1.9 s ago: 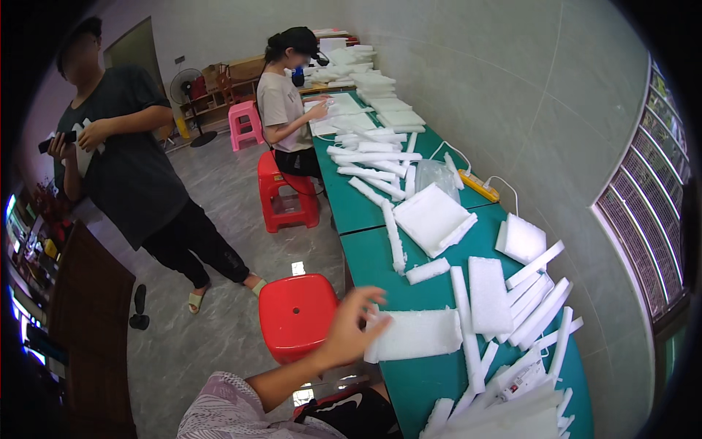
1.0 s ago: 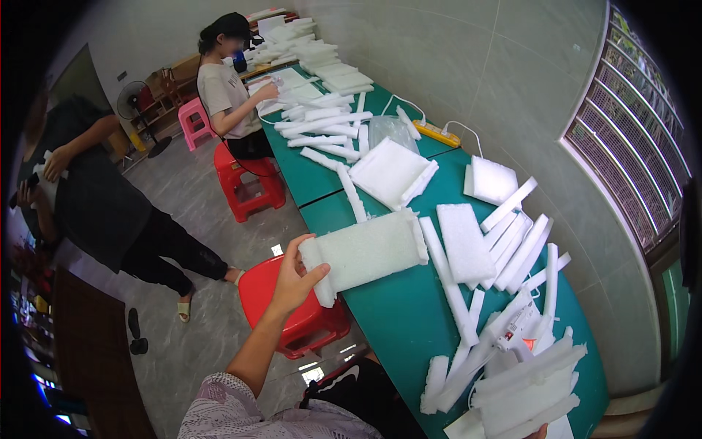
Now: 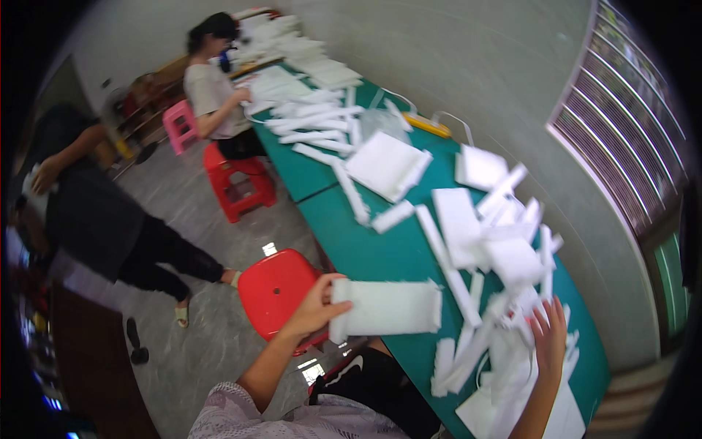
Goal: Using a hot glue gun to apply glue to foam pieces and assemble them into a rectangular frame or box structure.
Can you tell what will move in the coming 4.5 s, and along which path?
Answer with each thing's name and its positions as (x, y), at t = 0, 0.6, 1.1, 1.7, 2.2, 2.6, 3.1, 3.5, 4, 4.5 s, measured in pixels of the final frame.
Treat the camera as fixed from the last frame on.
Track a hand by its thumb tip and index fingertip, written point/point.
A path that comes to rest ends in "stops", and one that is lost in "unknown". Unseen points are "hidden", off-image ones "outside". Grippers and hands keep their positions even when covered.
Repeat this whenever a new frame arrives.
short foam strip: (393, 216) (393, 216) (378, 213) (438, 366) (467, 360) (474, 360) (489, 284) (471, 248) hidden hidden
long ragged foam strip: (351, 192) (351, 192) (351, 192) (351, 192) (351, 192) (330, 202) (360, 215) (394, 277) (500, 282) (500, 288)
left hand: (350, 303)/(344, 278) (353, 224)/(343, 202) (367, 233)/(364, 210) (411, 370)/(433, 350) (354, 209)/(337, 185) (330, 220)/(316, 190) (330, 245)/(330, 213) (352, 288)/(363, 269) (336, 275)/(329, 249) (345, 291)/(336, 267)
right hand: (554, 307)/(555, 297) (546, 371)/(552, 359) (527, 386)/(530, 377) (458, 385)/(464, 364) (484, 380)/(492, 364) (493, 381)/(500, 364) (507, 311)/(517, 289) (469, 315)/(493, 269) (531, 325)/(533, 312) (541, 341)/(542, 329)

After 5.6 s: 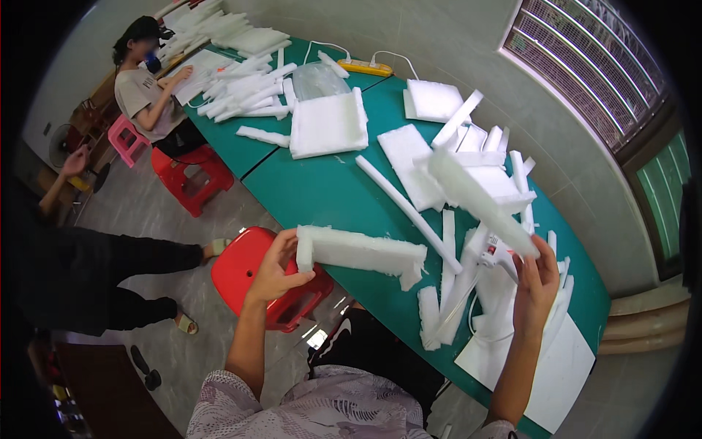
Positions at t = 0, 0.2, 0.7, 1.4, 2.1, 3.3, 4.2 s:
rectangular foam base with end strips: (361, 254) (370, 258) (382, 260) (380, 264) (370, 262) (360, 252) (358, 280)
long ragged foam strip: (484, 205) (422, 186) (375, 208) stops
short foam strip: hidden hidden hidden hidden (254, 97) (359, 237) (359, 254)
left hand: (315, 276)/(309, 232) (323, 282)/(317, 238) (330, 283)/(333, 234) (252, 114)/(255, 101) (249, 105)/(252, 93) (312, 291)/(317, 225) (322, 270)/(329, 240)
right hand: (529, 258)/(532, 238) (467, 240)/(479, 206) (417, 300)/(428, 246) (415, 297)/(425, 255) (407, 290)/(415, 248) (391, 260)/(387, 235) (390, 266)/(386, 248)

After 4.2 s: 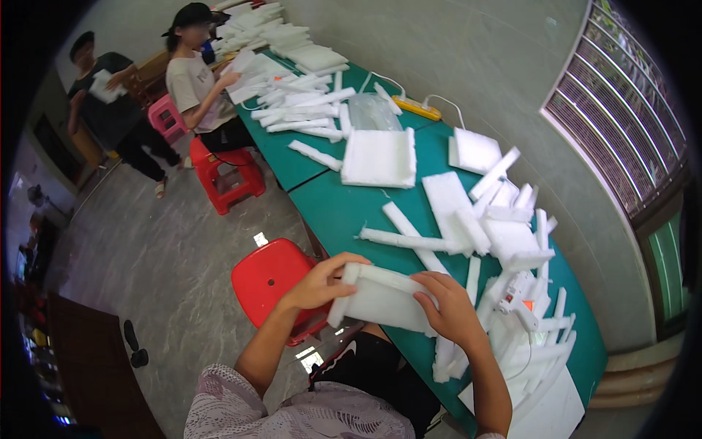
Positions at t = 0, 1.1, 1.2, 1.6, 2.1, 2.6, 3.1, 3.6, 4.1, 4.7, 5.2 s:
short foam strip: (392, 279) (384, 271) (377, 269) (375, 268) (375, 268) (382, 270) (274, 207) (281, 243) (281, 241) (284, 249) (283, 247)
white hot glue gun: (518, 296) (518, 296) (518, 296) (515, 288) (524, 296) (557, 327) (431, 270) (410, 270) (400, 262) (387, 264) (424, 270)
left hand: (353, 289)/(364, 262) (344, 274)/(350, 259) (337, 272)/(341, 254) (323, 265)/(322, 240) (332, 267)/(336, 246) (368, 276)/(382, 256) (276, 223)/(266, 198) (280, 256)/(273, 233) stops
right hand: (418, 294)/(416, 277) (513, 332)/(514, 319) (523, 327)/(525, 314) (518, 316)/(526, 293) (528, 322)/(534, 305) (552, 346)/(553, 332) (435, 292)/(426, 291) (413, 288)/(408, 293) (404, 279)/(405, 293) (388, 281)/(403, 300) (422, 287)/(427, 299)

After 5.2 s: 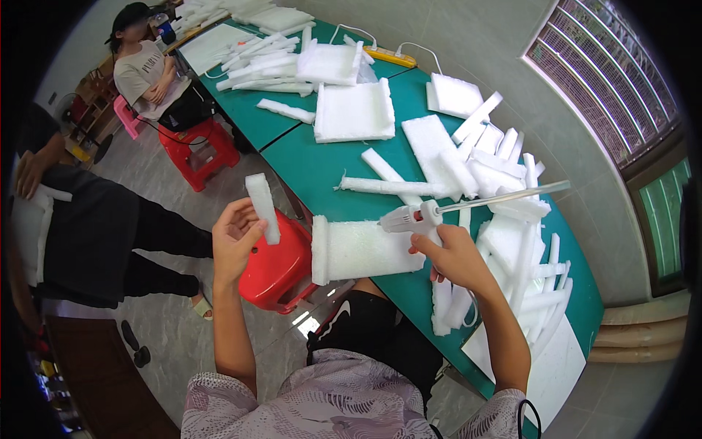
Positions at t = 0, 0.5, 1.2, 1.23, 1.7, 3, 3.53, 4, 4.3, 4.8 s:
short foam strip: (263, 209) (327, 195) (374, 219) (373, 219) (378, 223) (367, 220) stops
medium ragged foam strip: (286, 111) (286, 111) (286, 111) (286, 111) (286, 111) (209, 148) (248, 249) (277, 264) (301, 277) (359, 299)
white hot glue gun: (416, 219) (420, 217) (473, 222) (474, 223) (475, 235) (419, 263) (374, 266) (427, 273) (438, 276) (460, 278)
left hand: (264, 222)/(257, 198) (320, 212)/(318, 186) (360, 229)/(373, 212) (361, 229)/(374, 212) (359, 230)/(375, 219) (212, 158)/(200, 141) (245, 252)/(210, 223) (274, 268)/(228, 229) (296, 282)/(267, 244) (353, 304)/(328, 279)
right hand: (416, 238)/(422, 251) (419, 235)/(433, 253) (474, 243)/(469, 252) (475, 244)/(470, 252) (477, 255)/(470, 265) (429, 282)/(421, 268) (384, 285)/(391, 287) (430, 289)/(435, 301) (438, 294)/(445, 303) (460, 298)/(457, 292)

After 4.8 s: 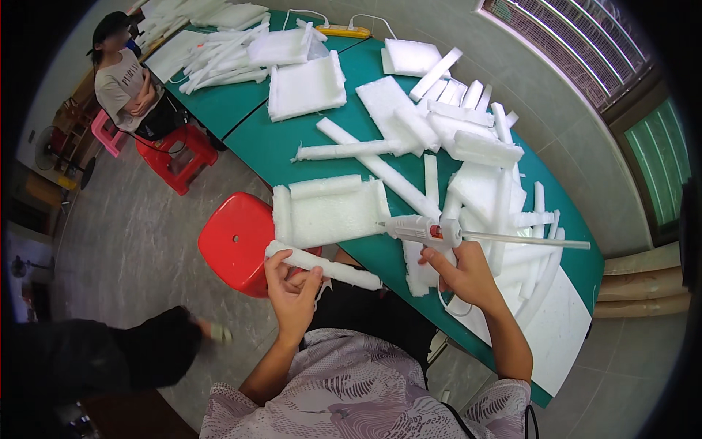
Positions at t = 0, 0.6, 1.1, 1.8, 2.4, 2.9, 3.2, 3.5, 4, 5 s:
rectangular foam base with end strips: (331, 213) (331, 213) (328, 214) (334, 187) (332, 185) (335, 188) (334, 188) (333, 187) (319, 186) (353, 209)
short foam strip: (326, 185) (326, 185) (326, 190) (346, 166) (345, 164) (347, 165) (346, 166) (347, 164) (337, 165) (384, 189)
medium ragged foam strip: (325, 267) (343, 236) (339, 238) (332, 212) (330, 210) (329, 214) (328, 215) (327, 212) (303, 214) (303, 242)
white hot glue gun: (426, 232) (455, 237) (450, 232) (456, 230) (468, 229) (469, 226) (468, 226) (468, 226) (464, 214) (428, 160)
left hand: (319, 272)/(291, 249) (325, 243)/(309, 238) (319, 237)/(309, 233) (315, 205)/(309, 196) (287, 202)/(269, 188) (306, 191)/(282, 178) (306, 191)/(291, 179) (303, 189)/(284, 179) (276, 181)/(266, 166) (287, 174)/(284, 127)
right hand: (428, 253)/(428, 249) (458, 258)/(449, 254) (453, 254)/(446, 251) (459, 253)/(451, 240) (470, 251)/(459, 240) (471, 248)/(460, 242) (473, 248)/(460, 240) (469, 248)/(459, 240) (463, 236)/(457, 227) (461, 220)/(472, 178)

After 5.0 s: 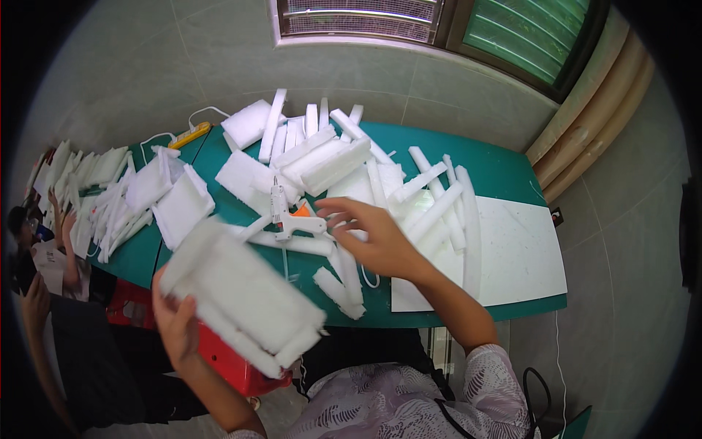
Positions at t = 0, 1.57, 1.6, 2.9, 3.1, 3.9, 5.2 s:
rectangular foam base with end strips: (241, 294) (557, 384) (556, 386) hidden hidden hidden hidden
short foam strip: (254, 266) (562, 402) (560, 404) hidden hidden hidden hidden
medium ragged foam strip: (234, 335) (549, 367) (548, 370) hidden hidden hidden hidden
square foam panel with edge strips: (183, 207) (183, 207) (183, 207) (183, 207) (183, 207) (192, 201) (172, 254)
left hand: (192, 296)/(175, 261) (235, 191)/(239, 188) (235, 191)/(239, 188) (231, 195)/(231, 183) (231, 215)/(229, 207) (165, 213)/(169, 217) (156, 280)/(158, 281)
right hand: (334, 242)/(323, 203) (558, 408)/(560, 395) (557, 410)/(560, 397) outside (569, 404)/(574, 405) (531, 299)/(537, 291) (475, 268)/(479, 257)

